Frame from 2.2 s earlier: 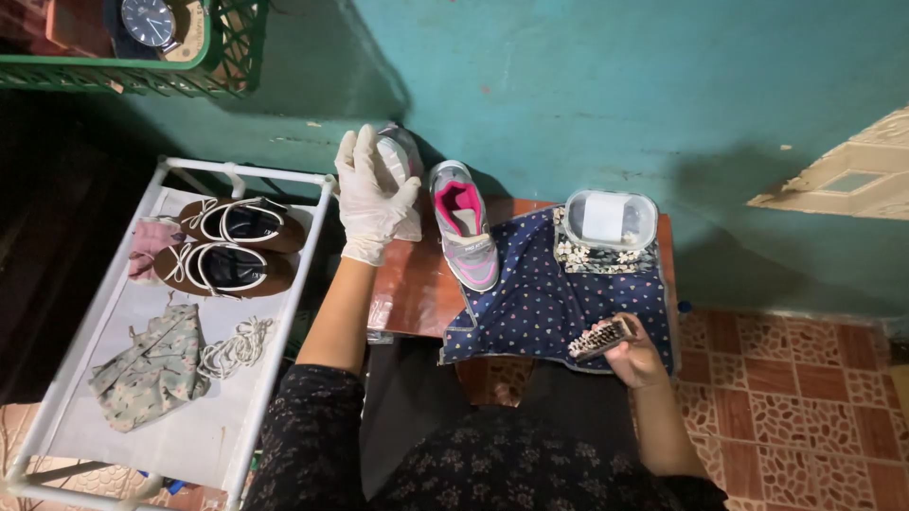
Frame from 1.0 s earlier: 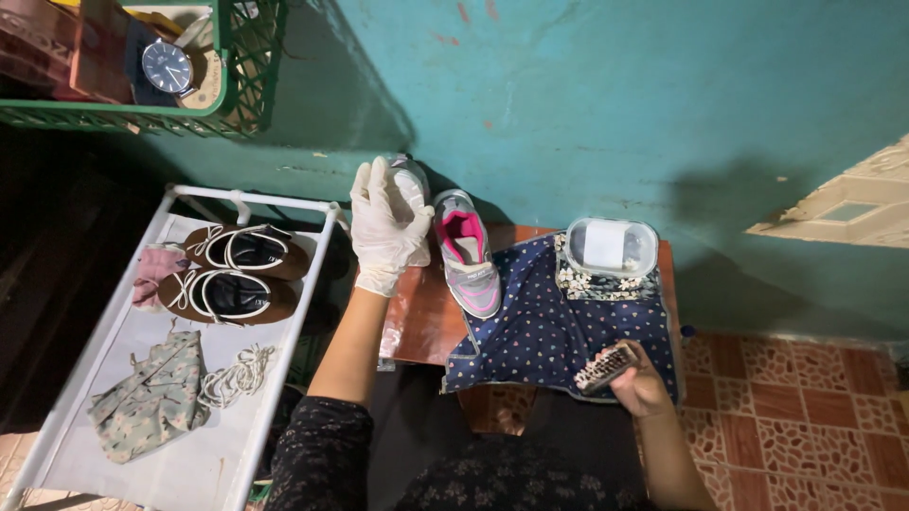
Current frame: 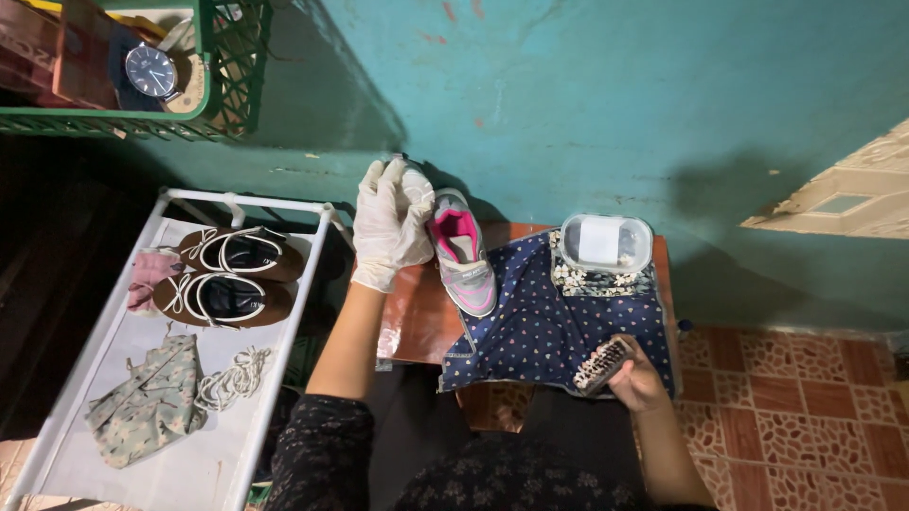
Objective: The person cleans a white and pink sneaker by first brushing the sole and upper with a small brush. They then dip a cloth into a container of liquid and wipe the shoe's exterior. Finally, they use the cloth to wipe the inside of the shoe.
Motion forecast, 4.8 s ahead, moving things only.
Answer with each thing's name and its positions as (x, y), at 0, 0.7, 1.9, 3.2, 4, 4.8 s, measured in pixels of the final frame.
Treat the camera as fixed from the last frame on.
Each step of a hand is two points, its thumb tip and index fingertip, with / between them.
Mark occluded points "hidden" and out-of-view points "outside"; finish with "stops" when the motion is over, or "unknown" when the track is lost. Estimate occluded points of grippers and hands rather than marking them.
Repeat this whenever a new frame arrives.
grey and pink sneaker: (412, 202) (404, 208) (412, 206) (396, 210) (391, 204) (392, 202)
left hand: (432, 203)/(402, 159) (421, 194)/(399, 158) (433, 219)/(413, 167) (393, 196)/(363, 155) (401, 169)/(370, 141) (419, 198)/(363, 142)

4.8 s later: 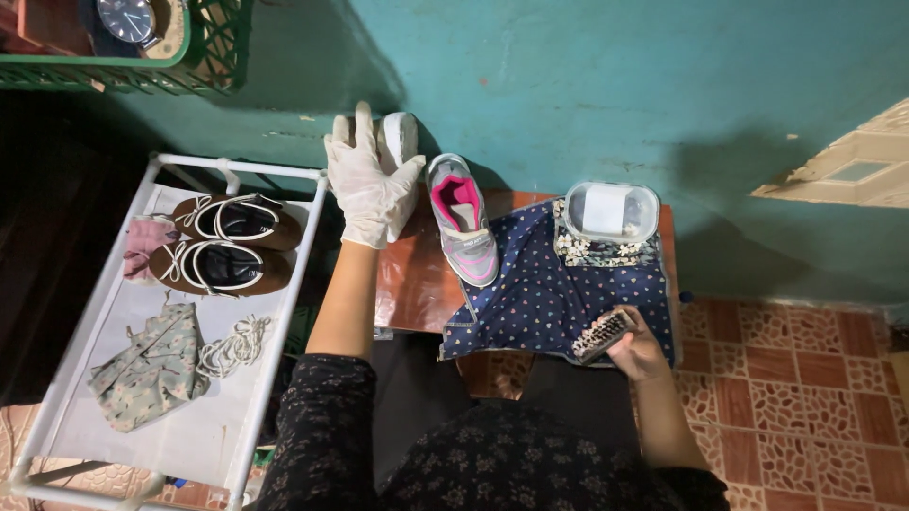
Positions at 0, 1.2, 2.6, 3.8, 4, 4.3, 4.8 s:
grey and pink sneaker: (463, 221) (462, 220) (340, 352) (360, 345) (403, 341) (497, 302) (513, 298)
small brown scrubbing brush: (601, 336) (600, 333) (460, 254) (540, 265) (584, 286) (610, 310) (688, 324)
left hand: (423, 161)/(364, 99) (486, 247)/(475, 221) (324, 347)/(321, 348) (346, 339)/(340, 341) (402, 331)/(392, 329) (518, 286)/(503, 281) (444, 300)/(430, 296)
right hand: (626, 332)/(617, 308) (626, 331)/(616, 308) (442, 241)/(448, 219) (536, 262)/(531, 242) (578, 288)/(582, 264) (635, 293)/(627, 280) (725, 305)/(696, 296)

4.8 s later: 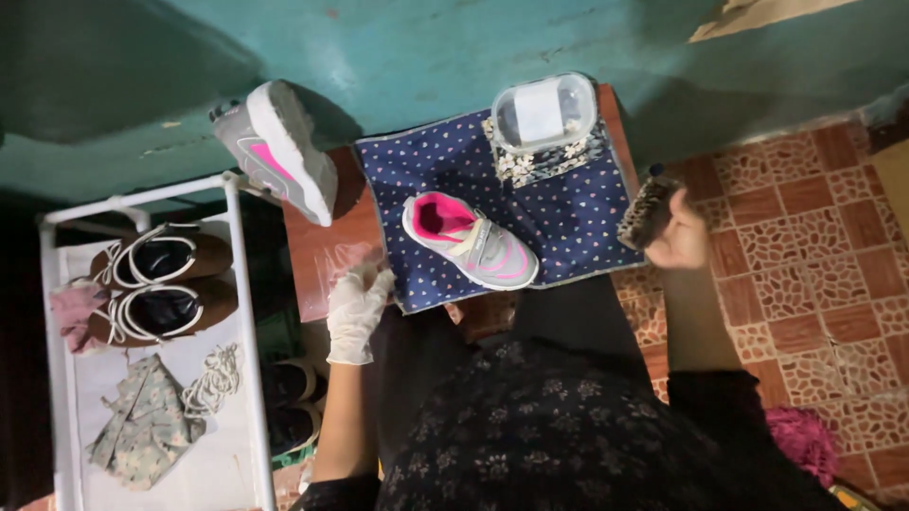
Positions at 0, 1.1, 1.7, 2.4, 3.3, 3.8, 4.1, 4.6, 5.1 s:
grey and pink sneaker: (278, 150) (368, 172) (375, 176) (378, 174) (377, 145) (363, 151) (355, 150) (368, 145) (369, 142)
small brown scrubbing brush: (648, 213) (597, 215) (594, 218) (593, 217) (589, 215) (591, 211) stops
left hand: (394, 274)/(382, 273) (397, 174)/(389, 168) (313, 205)/(304, 220) (328, 170)/(323, 189) (359, 189)/(315, 100) (337, 208)/(290, 133) (340, 201)/(286, 131) (349, 153)/(288, 106) (365, 197)/(297, 124)
right hand: (680, 181)/(650, 180) (627, 189)/(601, 182) (623, 187)/(612, 169) (621, 188)/(618, 162) (612, 202)/(609, 171) (616, 193)/(598, 178) (614, 200)/(609, 173) (615, 196)/(596, 176) (617, 191)/(595, 178)

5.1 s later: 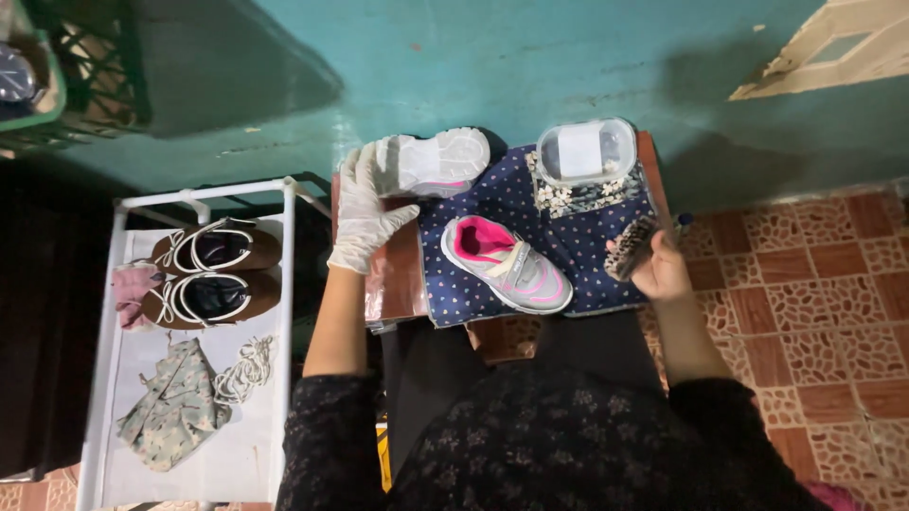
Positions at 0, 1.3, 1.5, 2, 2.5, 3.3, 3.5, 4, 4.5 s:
grey and pink sneaker: (506, 265) (519, 265) (521, 262) (519, 265) (522, 263) (524, 262) (522, 259) (521, 256) (513, 261)
small brown scrubbing brush: (631, 247) (631, 248) (631, 248) (632, 250) (633, 250) (635, 245) (635, 239) (575, 246) (572, 243)
left hand: (420, 213)/(370, 140) (527, 273)/(522, 217) (516, 224)/(507, 233) (523, 245)/(501, 225) (538, 274)/(538, 251) (531, 263)/(544, 217) (552, 261)/(529, 220) (487, 259)/(494, 262) (509, 297)/(508, 304)
right hand: (657, 234)/(635, 220) (658, 231)/(657, 206) (663, 228)/(659, 204) (669, 225)/(648, 213) (665, 228)/(648, 209) (669, 226)/(657, 205) (682, 221)/(654, 204) (606, 227)/(588, 220) (604, 216)/(581, 211)

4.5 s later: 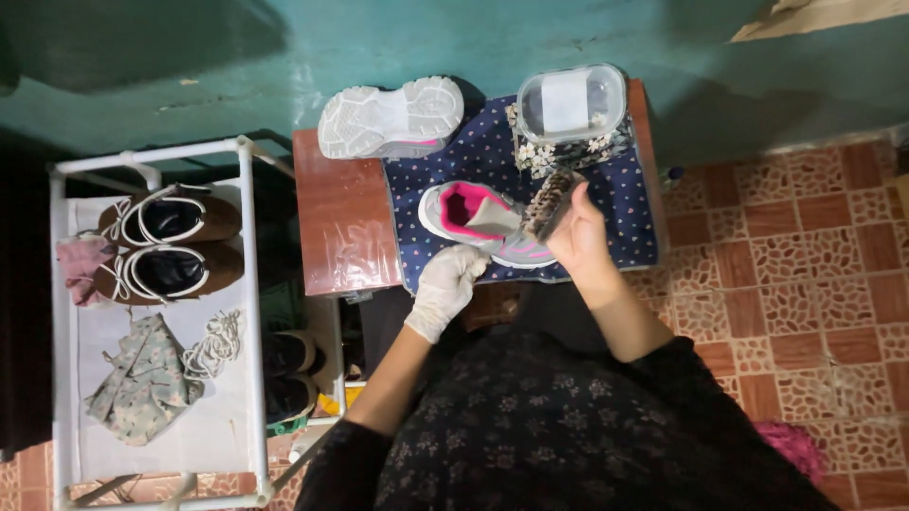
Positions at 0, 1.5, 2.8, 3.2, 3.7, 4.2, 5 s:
grey and pink sneaker: (489, 224) (491, 225) (498, 226) (491, 228) (481, 231) (484, 225) (464, 199)
small brown scrubbing brush: (550, 204) (593, 195) (617, 200) (547, 191) (520, 223) (505, 231) (492, 235)
left hand: (483, 264)/(482, 271) (494, 231)/(483, 227) (508, 251)/(515, 249) (503, 273)/(510, 250) (466, 266)/(462, 226) (475, 233)/(450, 219) (444, 234)/(437, 202)
right hand: (585, 176)/(560, 170) (628, 174)/(602, 165) (668, 170)/(640, 157) (579, 160)/(550, 154) (527, 202)/(525, 182) (486, 248)/(495, 214) (478, 249)/(486, 222)

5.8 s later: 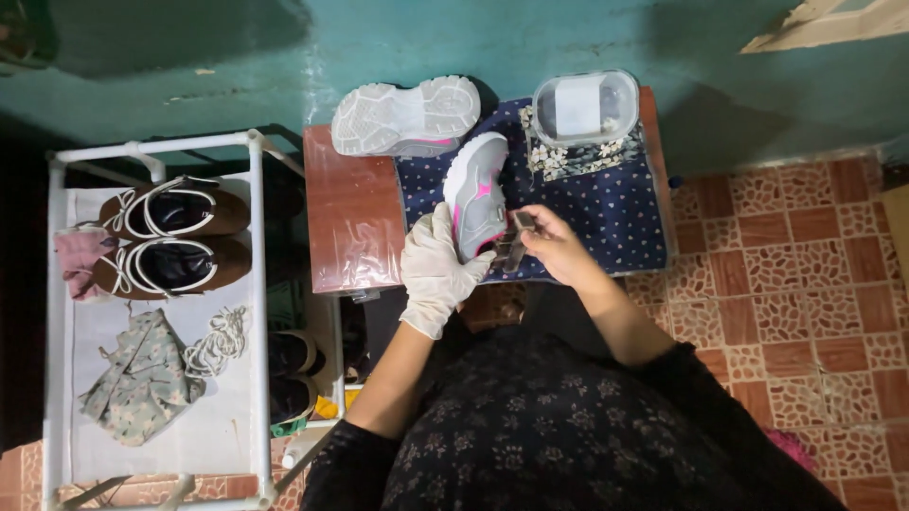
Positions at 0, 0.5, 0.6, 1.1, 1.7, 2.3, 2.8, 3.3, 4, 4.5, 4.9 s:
small brown scrubbing brush: (513, 240) (597, 190) (616, 162) (561, 119) (561, 120) (559, 117) (596, 81) (572, 117) (564, 118) (561, 122) (577, 99)
left hand: (490, 260)/(442, 205) (500, 267)/(459, 202) (500, 267)/(458, 201) (497, 269)/(458, 204) (497, 266)/(459, 203) (499, 265)/(461, 202) (496, 261)/(463, 201) stops
right hand: (518, 232)/(517, 213) (617, 163)/(605, 164) (626, 137)/(623, 129) (561, 129)/(551, 103) (576, 123)/(552, 109) (580, 127)/(554, 112) (604, 92)/(595, 62) (581, 124)/(565, 106) (576, 125)/(560, 104) (572, 128)/(560, 110) (586, 112)/(580, 88)

